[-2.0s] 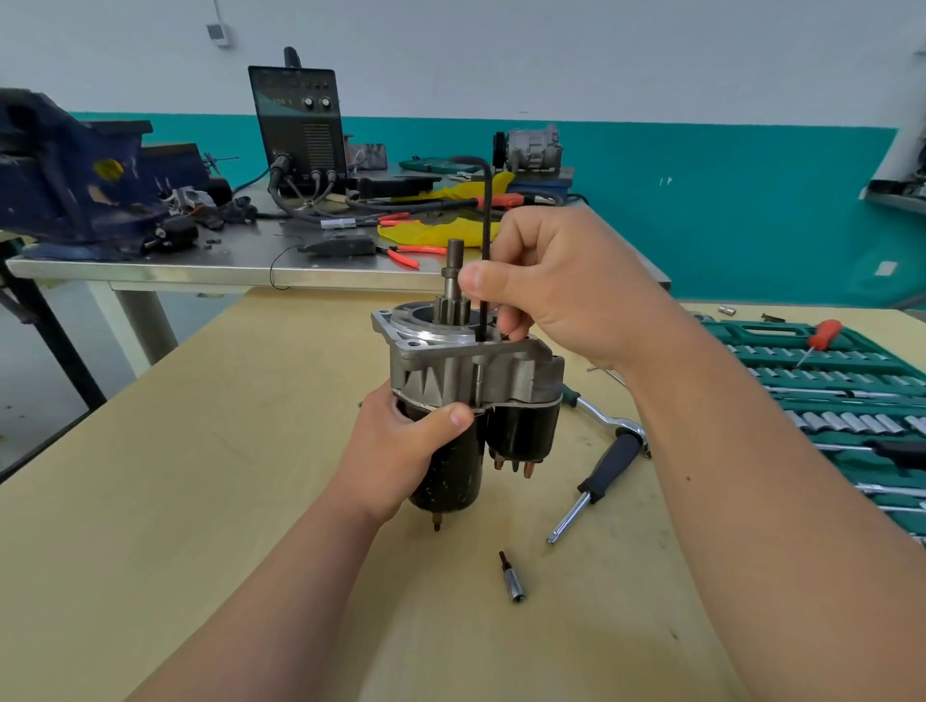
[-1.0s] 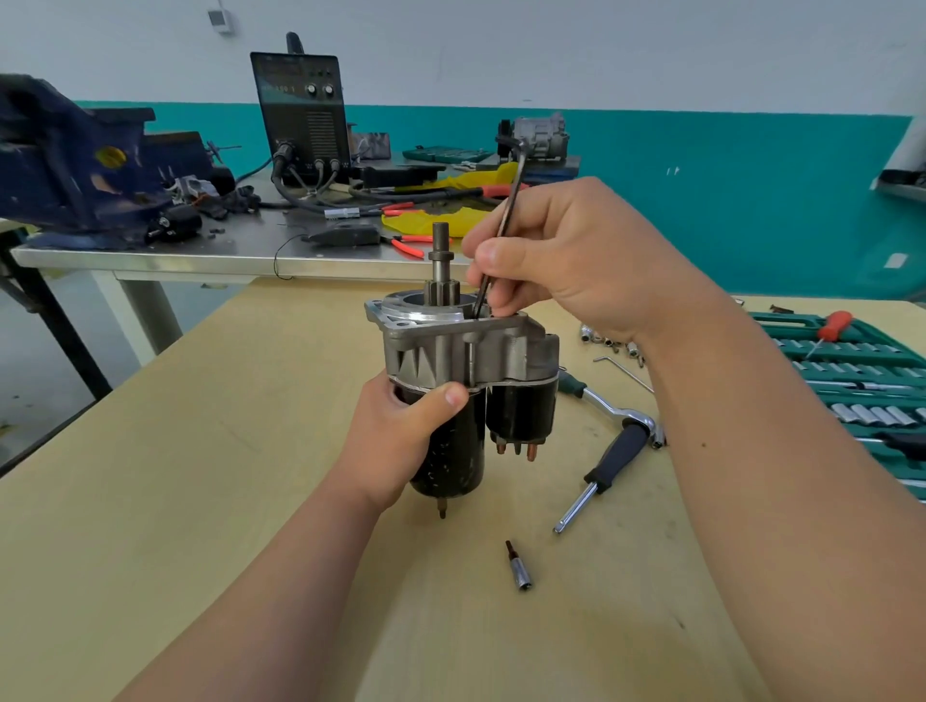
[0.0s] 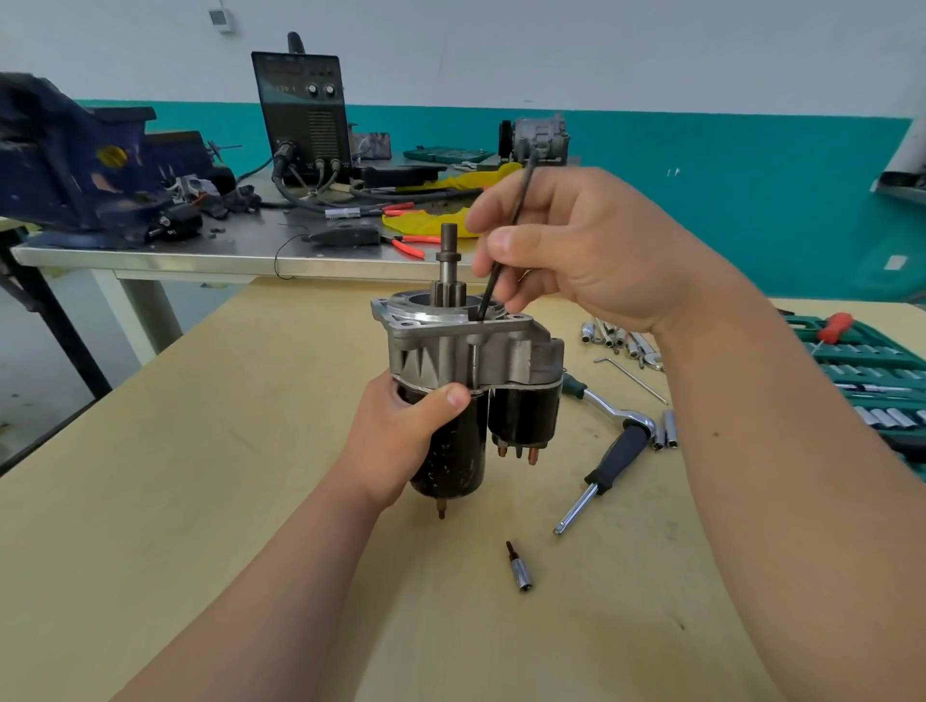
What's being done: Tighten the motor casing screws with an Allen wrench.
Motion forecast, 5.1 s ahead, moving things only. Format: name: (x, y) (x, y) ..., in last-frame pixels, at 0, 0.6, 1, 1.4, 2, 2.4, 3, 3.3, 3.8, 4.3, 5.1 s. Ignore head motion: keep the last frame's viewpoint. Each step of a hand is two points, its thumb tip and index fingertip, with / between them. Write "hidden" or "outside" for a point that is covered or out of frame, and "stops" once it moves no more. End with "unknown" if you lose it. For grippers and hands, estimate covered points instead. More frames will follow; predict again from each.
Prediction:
starter motor: (462, 376) (448, 373) (447, 375) (457, 378) (456, 379) (454, 381) (454, 383) (453, 385) (455, 381) (446, 380) (441, 369)
black Allen wrench: (512, 224) (474, 217) (460, 218) (465, 228) (479, 234) (467, 309) (461, 319) (466, 324) (480, 314) (494, 304) (566, 385)
left hand: (464, 393)/(461, 404) (451, 375)/(461, 375) (445, 370)/(456, 390) (459, 378)/(467, 385) (453, 381)/(475, 366) (446, 382)/(471, 374) (460, 369)/(468, 378) (457, 368)/(472, 375) (462, 386)/(469, 364) (510, 403)/(435, 347) (473, 410)/(364, 277)
right hand: (486, 244)/(471, 236) (459, 244)/(447, 260) (445, 243)/(449, 269) (439, 244)/(482, 269) (491, 230)/(456, 249) (460, 281)/(454, 298) (448, 294)/(453, 312) (446, 296)/(453, 319) (458, 288)/(491, 309) (473, 252)/(485, 280) (453, 275)/(436, 285)

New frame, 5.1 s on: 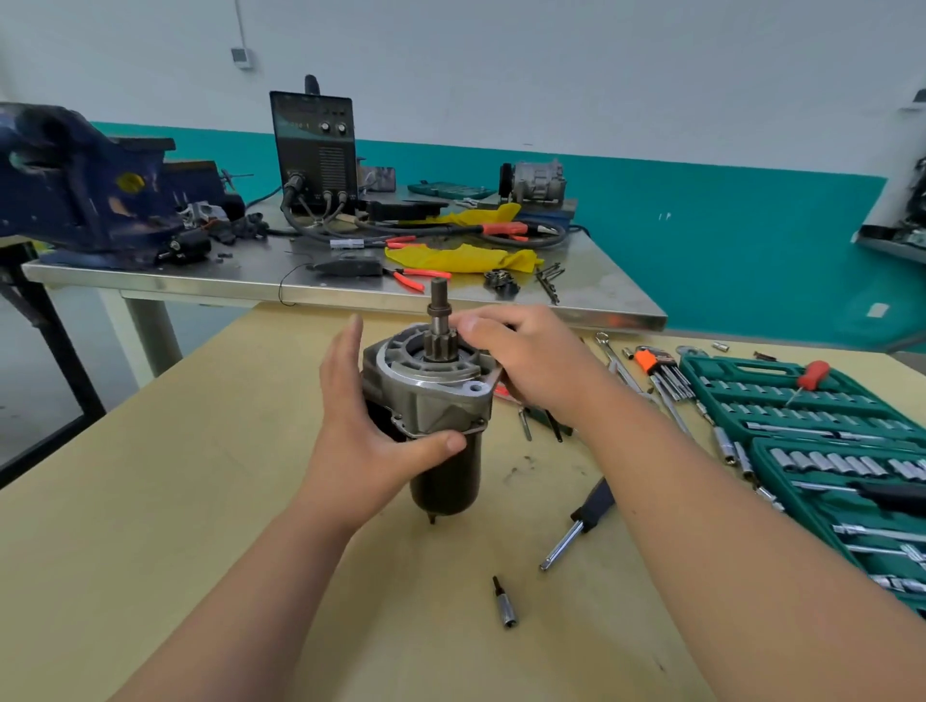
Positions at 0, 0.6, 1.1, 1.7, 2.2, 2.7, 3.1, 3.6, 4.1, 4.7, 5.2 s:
starter motor: (437, 405) (430, 403) (447, 401) (440, 410) (442, 408) (446, 407) (447, 408) (455, 404) stops
black Allen wrench: (554, 426) (573, 409) (590, 392) (482, 356) (486, 369) (490, 370) (501, 371) (481, 290) (489, 297) (481, 279) (512, 282)
long casing screw: (525, 426) (539, 358) (552, 296) (454, 374) (452, 390) (455, 392) (460, 390) hidden hidden hidden hidden
left hand: (466, 446)/(370, 316) (425, 421)/(387, 338) (425, 410)/(404, 342) (433, 412)/(400, 343) (451, 430)/(403, 353) (452, 423)/(401, 343) (431, 397)/(407, 339) (471, 422)/(410, 347) (464, 422)/(405, 344) (474, 420)/(412, 350) (479, 423)/(422, 347)
right hand: (452, 318)/(436, 327) (518, 393)/(509, 393) (549, 268)/(541, 238) (450, 345)/(437, 341) (459, 366)/(441, 355) (466, 367)/(440, 361) (470, 365)/(447, 365) (498, 212)/(476, 246) (478, 210)/(468, 247) (456, 277)/(453, 303) (492, 284)/(479, 302)

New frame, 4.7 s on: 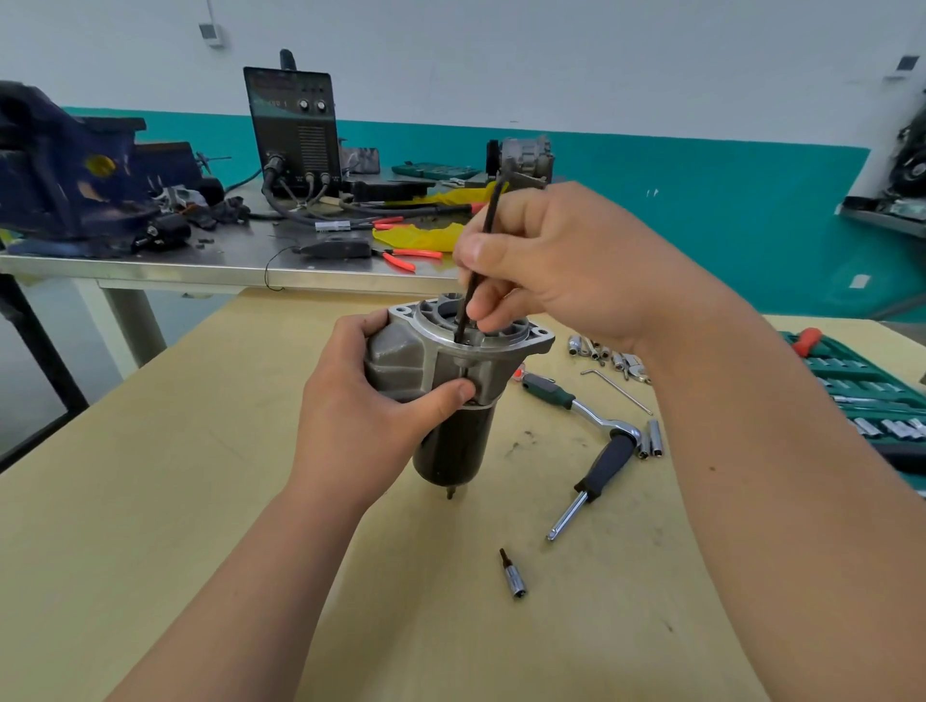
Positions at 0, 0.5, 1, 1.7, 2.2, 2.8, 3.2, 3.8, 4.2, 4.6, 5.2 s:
black Allen wrench: (482, 243) (513, 247) (497, 246) (514, 244) (497, 248) (491, 302) (503, 255) (494, 246) (485, 322) (502, 249) (495, 251)
left hand: (478, 392)/(412, 320) (484, 394)/(422, 317) (490, 399)/(418, 317) (494, 395)/(434, 317) (480, 393)/(421, 319) (482, 391)/(423, 317) (483, 392)/(426, 320) (474, 388)/(422, 317) (473, 385)/(430, 314) (466, 388)/(421, 319) (470, 385)/(425, 322)
right hand: (455, 242)/(453, 269) (492, 250)/(480, 269) (465, 252)/(494, 287) (497, 156)/(495, 208) (497, 169)/(481, 179) (513, 195)/(480, 159) (469, 182)/(486, 238) (521, 155)/(484, 186) (457, 173)/(441, 159) (491, 178)/(473, 186) (443, 170)/(424, 160)

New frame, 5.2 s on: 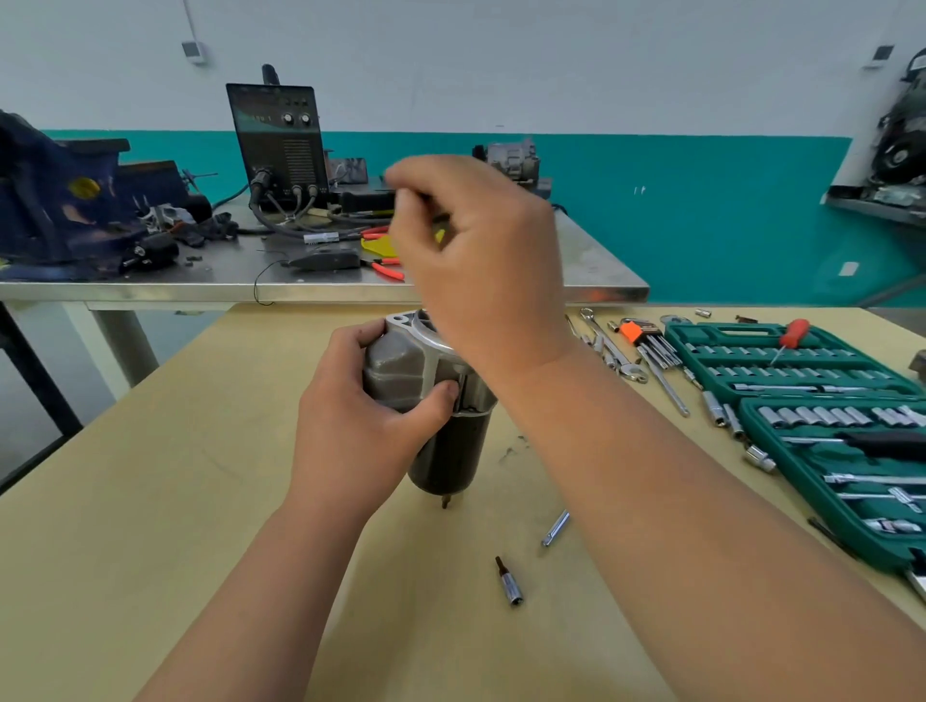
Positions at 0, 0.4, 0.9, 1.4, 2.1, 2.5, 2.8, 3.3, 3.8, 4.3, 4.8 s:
black Allen wrench: (474, 260) (468, 261) (475, 268) (472, 296) (478, 261) (459, 260) (451, 263) (446, 275) (479, 281) (481, 267) (473, 271)
left hand: (456, 394)/(408, 333) (455, 397)/(396, 330) (453, 394)/(397, 330) (458, 397)/(397, 331) (447, 395)/(388, 335) (450, 394)/(395, 333) stops
right hand: (416, 183)/(397, 173) (483, 187)/(449, 187) (450, 189)/(424, 222) (498, 197)/(486, 174) (457, 182)/(432, 201) (447, 187)/(407, 190) (437, 189)/(446, 197) (436, 195)/(388, 180) (468, 179)/(455, 207) (476, 187)/(444, 197) (486, 178)/(498, 202)

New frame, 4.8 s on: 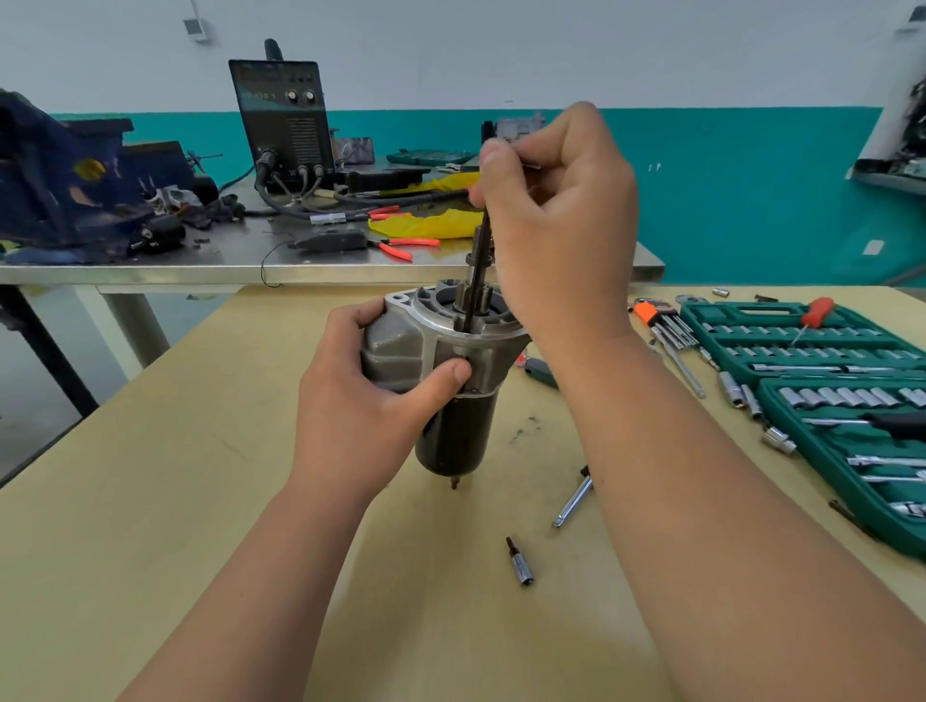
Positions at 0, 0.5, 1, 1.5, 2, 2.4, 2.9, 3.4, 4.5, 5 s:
black Allen wrench: (483, 243) (455, 237) (485, 256) (493, 259) (502, 256) (506, 262) (467, 304) (473, 316) hidden hidden
left hand: (465, 371)/(405, 308) (469, 371)/(407, 314) (470, 367)/(411, 309) (481, 371)/(413, 310) (487, 369)/(411, 309) (492, 368)/(415, 314) (480, 376)/(416, 317) (476, 377)/(409, 311) (484, 375)/(402, 316) (485, 369)/(408, 316)
right hand: (497, 143)/(509, 167) (467, 152)/(422, 200) (482, 150)/(481, 208) (479, 144)/(477, 215) (495, 143)/(483, 210) (501, 135)/(488, 205) (459, 279)/(456, 302) (461, 303)/(462, 321) (482, 287)/(487, 317) (485, 290)/(494, 309)

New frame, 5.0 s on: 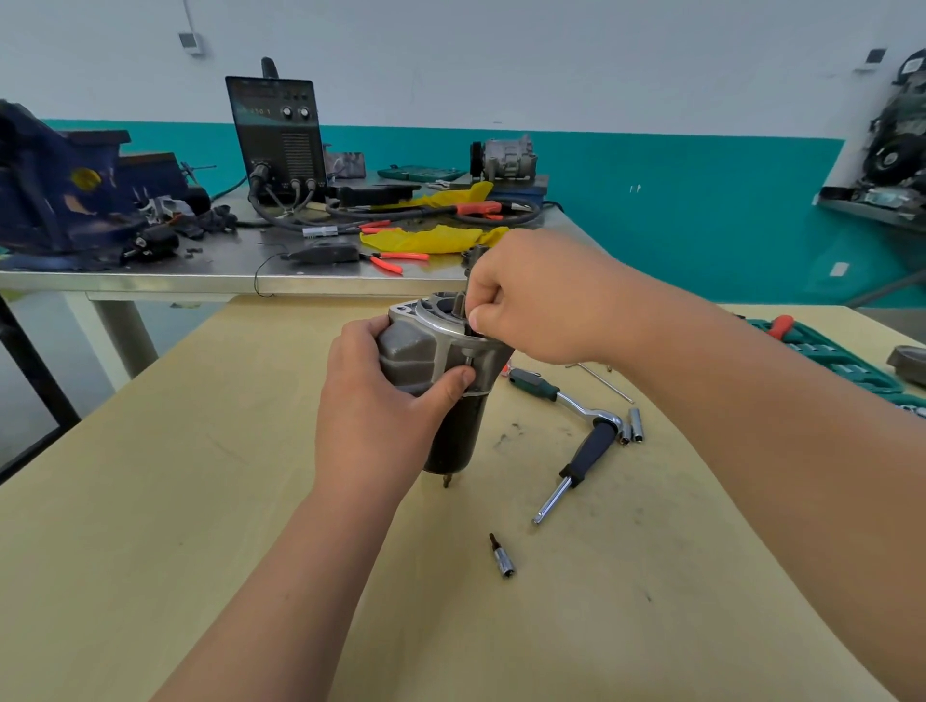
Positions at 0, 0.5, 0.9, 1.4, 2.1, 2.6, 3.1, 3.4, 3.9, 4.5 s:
starter motor: (451, 363) (451, 363) (451, 363) (443, 368) (352, 373) (394, 376) (363, 382) (243, 393) (296, 390) (366, 393)
long casing screw: hidden hidden hidden hidden hidden hidden hidden (370, 394) (367, 403) (450, 358)
left hand: (472, 375)/(402, 326) (469, 374)/(397, 323) (469, 373)/(398, 323) (450, 383)/(392, 334) (299, 352)/(300, 314) (327, 354)/(333, 309) (259, 332)/(302, 339) (145, 355)/(181, 357) (192, 324)/(241, 340) (282, 305)/(300, 341)
right hand: (472, 304)/(481, 321) (475, 306)/(489, 329) (474, 302)/(480, 323) (556, 204)/(548, 222) (487, 354)/(487, 359) (536, 337)/(543, 357) (418, 389)/(416, 377) (490, 374)/(475, 386) (397, 392)/(390, 397) (464, 340)/(449, 345)

